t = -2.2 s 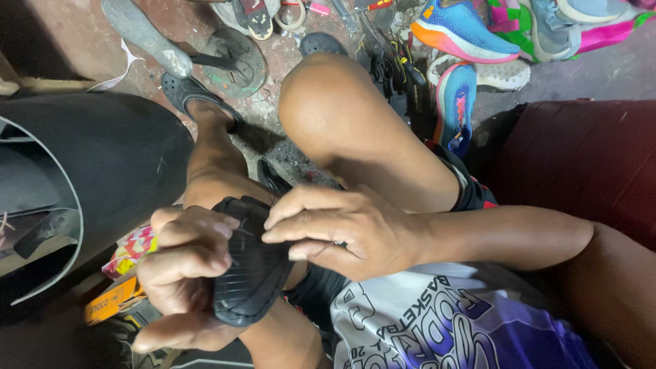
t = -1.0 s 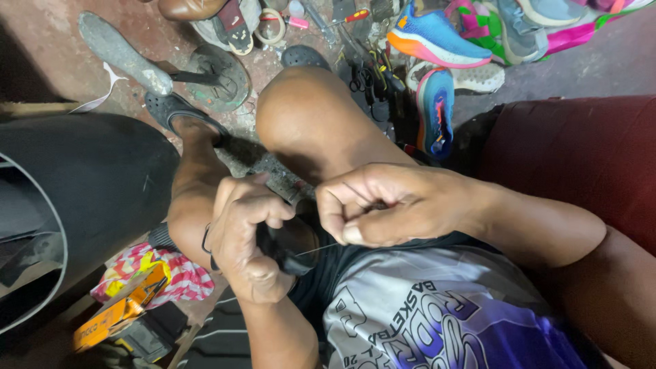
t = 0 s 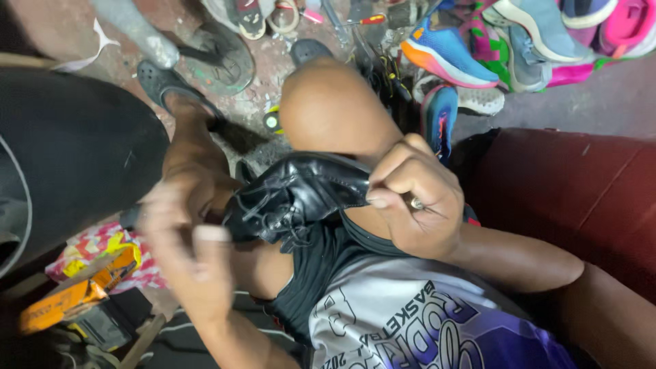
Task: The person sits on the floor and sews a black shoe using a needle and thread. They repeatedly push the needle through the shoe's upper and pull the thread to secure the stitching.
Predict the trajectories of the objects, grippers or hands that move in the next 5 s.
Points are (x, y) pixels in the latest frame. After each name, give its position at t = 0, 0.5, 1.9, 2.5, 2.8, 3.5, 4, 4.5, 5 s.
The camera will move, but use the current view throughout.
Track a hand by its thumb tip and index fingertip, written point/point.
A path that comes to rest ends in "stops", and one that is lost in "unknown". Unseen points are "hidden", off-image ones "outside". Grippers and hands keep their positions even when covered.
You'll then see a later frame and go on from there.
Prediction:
black leather dress shoe: (295, 193) (284, 201) (304, 204) (298, 185) (328, 192) (322, 200) (266, 264) (271, 291) (261, 310)
wooden-handled sewing awl: (415, 203) (417, 209) (445, 162) (436, 130) hidden hidden hidden (304, 287) (271, 310)
black sewing thread: hidden hidden hidden (391, 162) (391, 165) (448, 172) (345, 127) stops
left hand: (217, 218)/(185, 191) (161, 301)/(189, 311) (232, 248)/(220, 251) (405, 198)/(371, 148) (378, 199)/(357, 157) (351, 198)/(347, 202) (190, 281)/(227, 265) (237, 291)/(261, 274) (218, 300)/(248, 287)
right hand: (366, 186)/(387, 194) (372, 190)/(390, 194) (411, 136)/(417, 168) (391, 115)/(402, 145) (426, 93)/(416, 115) (600, 116)/(542, 149) (513, 30)/(485, 40) (355, 276)/(320, 269) (325, 297)/(281, 297)

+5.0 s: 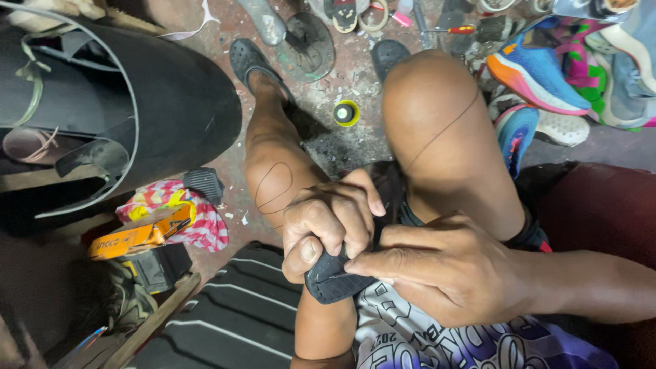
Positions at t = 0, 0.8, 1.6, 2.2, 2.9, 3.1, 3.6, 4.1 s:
black leather dress shoe: (340, 269) (343, 273) (358, 266) (350, 204) (340, 165) (339, 164) (327, 166) (327, 164)
wooden-handled sewing awl: (343, 274) (344, 276) (356, 266) (381, 240) (414, 225) (422, 221) (442, 211) (442, 205)
left hand: (313, 247)/(331, 247) (321, 258)/(334, 253) (348, 247)/(356, 244) (393, 213)/(386, 219) (443, 205)/(421, 201) (448, 197)/(432, 194) (431, 236)/(430, 188) (432, 232)/(437, 184)
right hand: (393, 275)/(357, 263) (386, 282)/(357, 263) (399, 269)/(370, 258) (430, 250)/(396, 235) (472, 240)/(431, 215) (474, 235)/(434, 207) (484, 222)/(451, 204) (476, 233)/(457, 202)

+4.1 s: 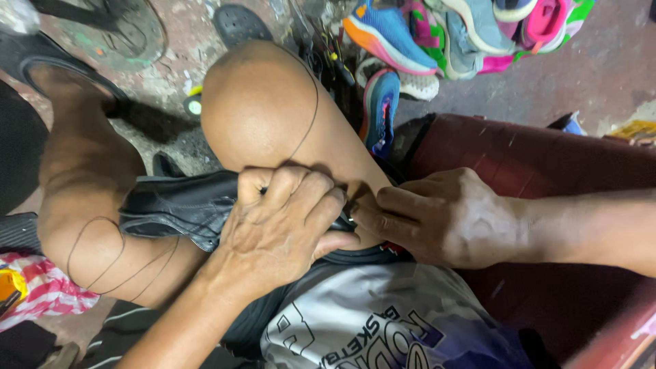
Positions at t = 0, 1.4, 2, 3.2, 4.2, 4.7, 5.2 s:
black leather dress shoe: (205, 207) (224, 221) (211, 231) (216, 251) (235, 255) (229, 270) (229, 270)
wooden-handled sewing awl: (352, 217) hidden hidden (356, 207) (405, 172) (428, 155) (429, 154)
black sewing thread: (315, 113) (315, 113) (315, 113) (315, 113) (315, 113) (113, 310) (109, 316)
left hand: (349, 248)/(341, 196) (352, 232)/(332, 189) (346, 246)/(314, 195) (261, 300)/(262, 215) (244, 315)/(239, 279) (182, 318)/(176, 317) (252, 297)/(184, 270)
right hand: (390, 236)/(366, 213) (387, 218)/(358, 205) (380, 219)/(374, 211) (401, 208)/(365, 198) (386, 207)/(377, 198) (409, 176)/(397, 171) (410, 173)/(397, 166)

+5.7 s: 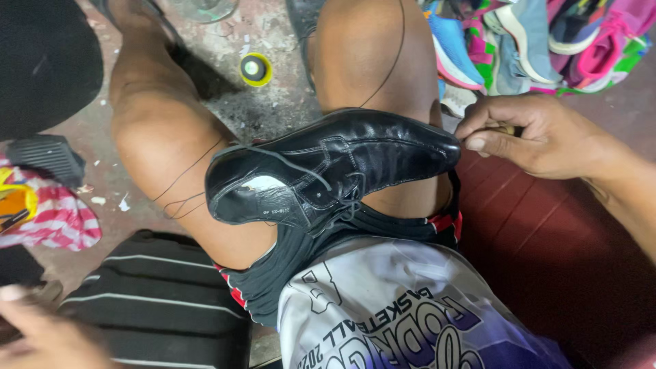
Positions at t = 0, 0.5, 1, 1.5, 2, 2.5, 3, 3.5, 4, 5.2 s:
black leather dress shoe: (328, 166) (328, 166) (328, 166) (328, 166) (328, 166) (318, 148) (289, 163) (280, 164) (278, 170) (265, 178)
wooden-handled sewing awl: (500, 130) (506, 123) (504, 130) (502, 137) (495, 144) (463, 149) (427, 154) (415, 158) hidden (436, 153)
black sewing thread: (187, 179) (163, 194) (203, 215) (182, 192) (187, 188) (170, 194) (157, 170) (155, 162) (154, 165) (169, 165)
left hand: (28, 291)/(46, 293) (194, 260)/(183, 256) (173, 253)/(107, 250) (248, 246)/(240, 247) (179, 251)/(198, 264) (264, 196)/(283, 178) (272, 199)/(277, 188) (260, 197)/(266, 182) (262, 194)/(268, 176) (246, 223)/(251, 191)
right hand: (474, 144)/(463, 138) (482, 141)/(473, 135) (476, 149)/(465, 142) (475, 152)/(460, 144) (466, 158)/(450, 146) (458, 158)/(446, 144) (446, 159)/(445, 140) (429, 165)/(433, 149) (425, 172)/(427, 156) (443, 174)/(454, 148)

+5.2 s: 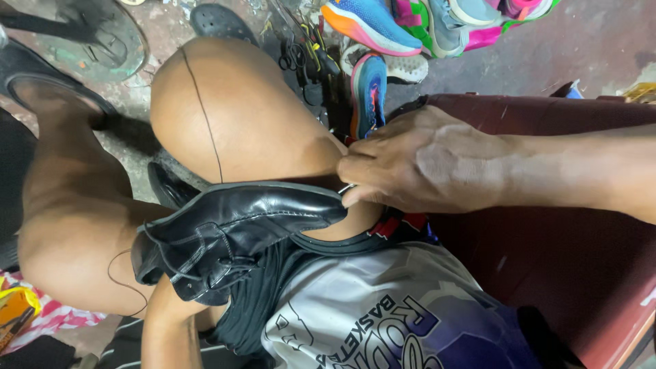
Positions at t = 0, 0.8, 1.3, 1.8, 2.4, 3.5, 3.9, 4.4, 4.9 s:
black leather dress shoe: (231, 231) (231, 235) (228, 231) (266, 222) (266, 234) (229, 206) stops
wooden-handled sewing awl: (347, 189) (424, 110) (424, 129) (377, 131) (334, 207) (402, 132) (408, 124) (380, 70) (374, 111)
black sewing thread: (115, 275) (363, 168) (206, 110) (219, 97) (260, 91) (256, 83) (278, 109) (325, 138) (330, 184)
left hand: (228, 277)/(223, 245) (210, 287)/(192, 264) (378, 188)/(369, 172) (302, 200)/(293, 164) (152, 307)/(136, 288) (271, 191)/(283, 150) (356, 222)/(328, 126) (370, 226)/(294, 109) (372, 225)/(292, 108)
right hand: (360, 208)/(366, 176) (410, 157)/(458, 102) (399, 184)/(448, 127) (362, 160)/(347, 165) (313, 242)/(277, 215) (403, 171)/(385, 181) (373, 178)/(375, 157) (365, 108)/(370, 98) (471, 4)/outside

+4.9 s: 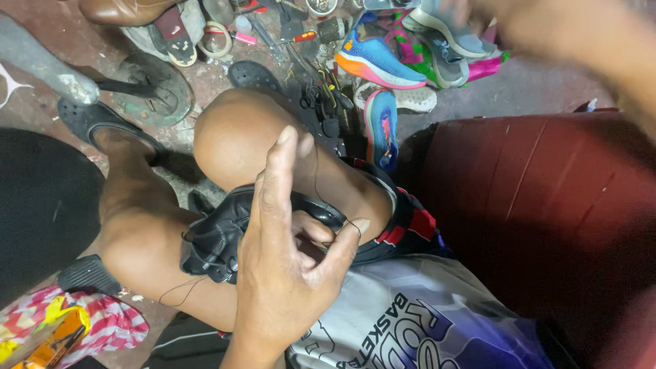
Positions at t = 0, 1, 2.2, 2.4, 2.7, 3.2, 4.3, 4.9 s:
black leather dress shoe: (228, 234) (246, 239) (255, 232) (262, 225) (256, 227) (257, 217) (250, 230) (250, 237)
wooden-handled sewing awl: (352, 131) (352, 187) (344, 180) (351, 172) (342, 175) (353, 166) (330, 183) (333, 174)
black sewing thread: (320, 195) hidden (176, 265) (214, 334) (174, 309) hidden (332, 151) (177, 292)
left hand: (357, 228)/(275, 133) (163, 306)/(159, 299) (219, 285)/(216, 282) (180, 307)/(190, 313) (124, 338)/(137, 341) (232, 267)/(231, 247) (229, 258)/(211, 243) (229, 276)/(231, 260)
right hand: (431, 38)/(420, 24) (336, 248)/(306, 181) (312, 238)/(298, 180) (314, 222)/(306, 178) (312, 220)/(306, 178) (324, 214)/(312, 168) (305, 238)/(288, 189) (309, 230)/(298, 193)

